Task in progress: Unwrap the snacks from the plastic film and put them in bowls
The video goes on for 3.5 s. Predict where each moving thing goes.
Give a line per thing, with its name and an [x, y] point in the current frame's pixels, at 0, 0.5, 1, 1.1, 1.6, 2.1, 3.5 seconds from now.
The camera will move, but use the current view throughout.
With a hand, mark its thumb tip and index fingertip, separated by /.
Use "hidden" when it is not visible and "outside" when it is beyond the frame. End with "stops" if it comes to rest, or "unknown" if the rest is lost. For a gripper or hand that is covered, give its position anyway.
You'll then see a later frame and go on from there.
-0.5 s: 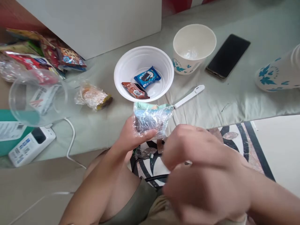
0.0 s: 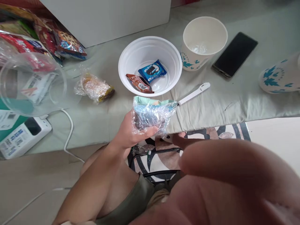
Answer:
mint-green and blue snack pack in plastic film: [154, 115] [148, 109] [140, 105] [138, 108] [149, 119] [152, 111] [107, 93]
white utility knife: [193, 94] [193, 94] [193, 94] [191, 98] [202, 99] [173, 125] [176, 111]
left hand: [157, 128]/[155, 112] [153, 123]/[148, 104] [134, 121]/[131, 88] [123, 123]/[123, 84] [146, 130]/[141, 103] [151, 121]/[144, 104] [103, 106]/[88, 98]

